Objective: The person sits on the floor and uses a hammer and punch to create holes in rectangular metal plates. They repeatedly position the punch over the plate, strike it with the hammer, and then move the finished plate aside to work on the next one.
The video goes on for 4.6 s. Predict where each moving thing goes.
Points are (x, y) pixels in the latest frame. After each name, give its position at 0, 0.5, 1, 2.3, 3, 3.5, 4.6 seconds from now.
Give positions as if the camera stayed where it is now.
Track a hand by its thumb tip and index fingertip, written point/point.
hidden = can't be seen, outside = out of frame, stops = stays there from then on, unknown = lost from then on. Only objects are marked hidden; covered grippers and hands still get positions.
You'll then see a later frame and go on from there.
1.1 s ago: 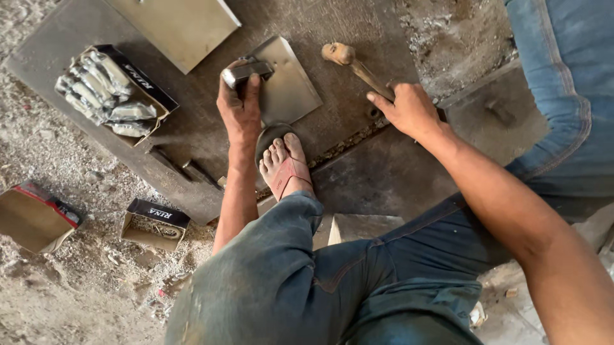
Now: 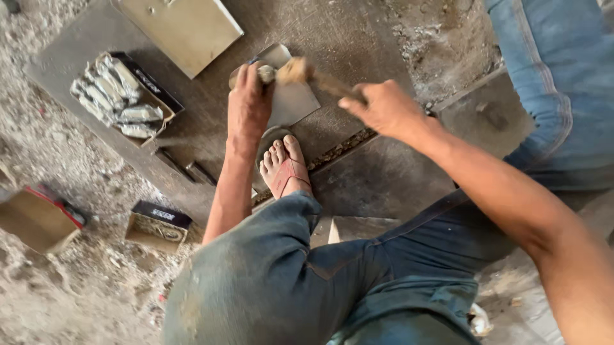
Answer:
wooden-handled hammer: (333, 87) (363, 65) (318, 89) (388, 61) stops
thick steel punch: (263, 75) (254, 78) (264, 73) (216, 76) (248, 100) (233, 153) (227, 157)
metal plate with a square hole: (288, 91) (288, 91) (288, 91) (288, 91) (302, 79) (318, 91) (271, 88)
left hand: (272, 76)/(262, 61) (266, 78)/(256, 65) (271, 80)/(264, 61) (229, 82)/(215, 71) (262, 102)/(254, 89) (248, 153)/(227, 143) (266, 231)/(259, 219)
right hand: (346, 98)/(364, 100) (365, 82)/(385, 96) (342, 95)/(364, 93) (356, 82)/(357, 65) (321, 78)/(322, 70) (349, 94)/(342, 81) outside

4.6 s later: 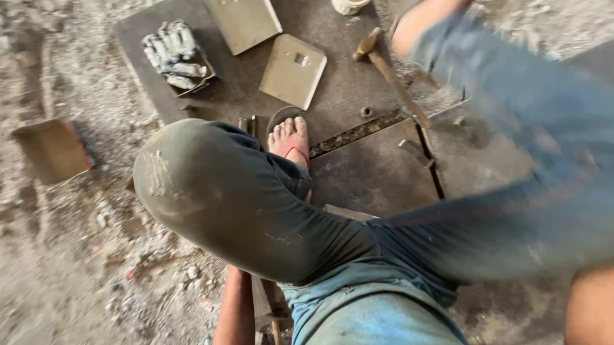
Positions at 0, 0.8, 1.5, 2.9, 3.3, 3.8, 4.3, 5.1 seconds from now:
metal plate with a square hole: (293, 71) (293, 71) (293, 71) (293, 71) (293, 71) (303, 76) (264, 90) (298, 91)
small hollow metal cylinder: (366, 112) (365, 113) (365, 114) hidden (275, 43) (329, 95) (303, 65) hidden
left hand: (259, 213)/(254, 203) (117, 286)/(92, 278) (249, 94)/(235, 71) (126, 161)/(113, 93) (182, 64)/(183, 40) (320, 101)/(286, 71) (295, 106)/(252, 88) (281, 106)/(269, 97)
right hand: (582, 130)/(594, 119) (372, 131)/(375, 120) (366, 126)/(367, 110) (411, 113)/(407, 89) (370, 52)/(374, 42) (338, 117)/(335, 97) (309, 81)/(307, 62) (317, 82)/(316, 77)

